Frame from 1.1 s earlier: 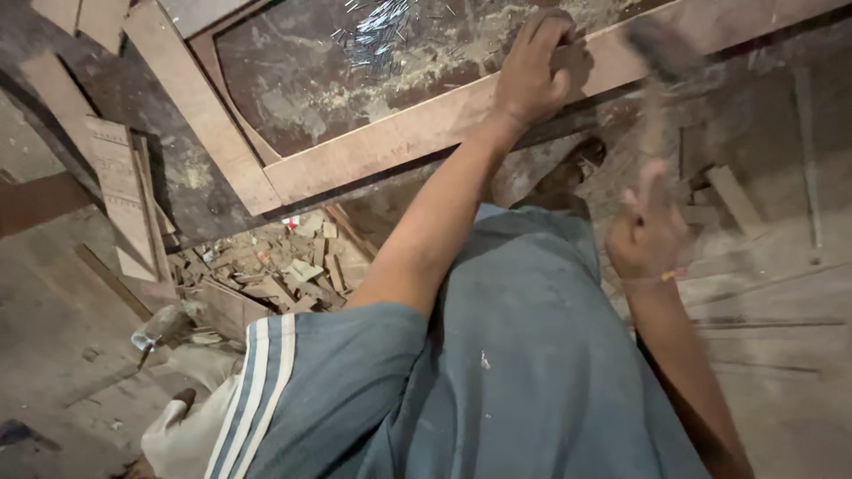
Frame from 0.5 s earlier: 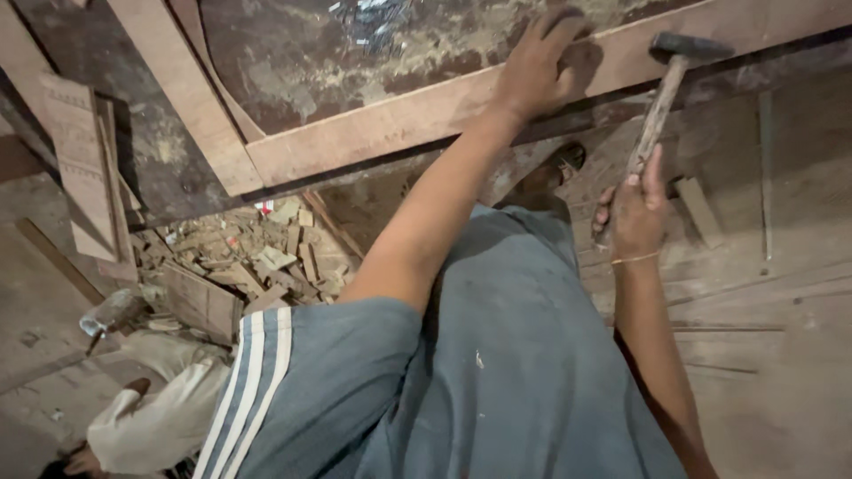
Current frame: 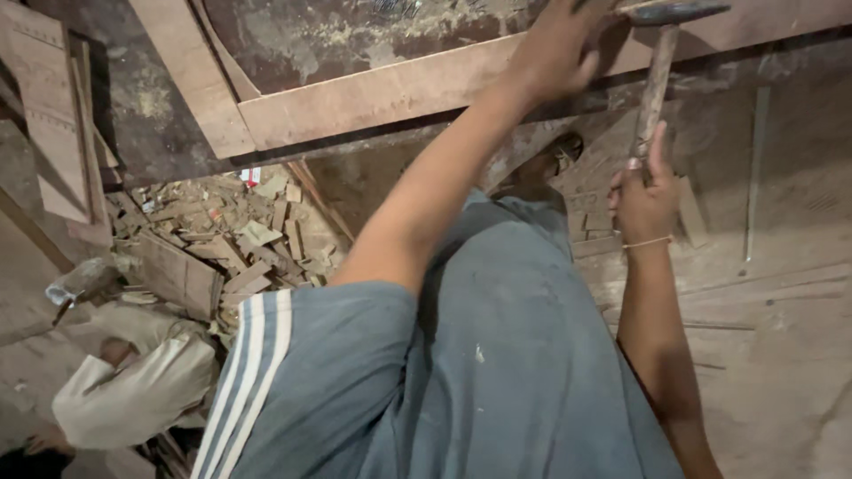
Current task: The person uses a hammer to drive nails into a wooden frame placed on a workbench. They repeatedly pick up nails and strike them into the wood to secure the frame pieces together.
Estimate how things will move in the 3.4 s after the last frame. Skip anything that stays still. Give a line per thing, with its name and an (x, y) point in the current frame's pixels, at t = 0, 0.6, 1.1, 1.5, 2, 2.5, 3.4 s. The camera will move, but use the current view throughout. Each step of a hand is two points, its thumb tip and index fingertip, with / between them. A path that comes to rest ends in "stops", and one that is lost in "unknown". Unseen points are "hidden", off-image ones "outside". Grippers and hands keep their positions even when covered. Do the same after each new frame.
hammer with wooden handle: (656, 84) (625, 91) (625, 94) (655, 79) (629, 92) (689, 100) (742, 146)
left hand: (590, 48)/outside (584, 96)/(599, 13) (581, 94)/(593, 19) (585, 86)/(594, 15) (567, 80)/(580, 7) (566, 82)/(588, 6) (549, 46)/outside
right hand: (627, 165)/(659, 125) (623, 159)/(635, 123) (637, 174)/(641, 131) (639, 183)/(661, 137) (630, 184)/(645, 133) (635, 184)/(667, 156) (675, 213)/(721, 191)

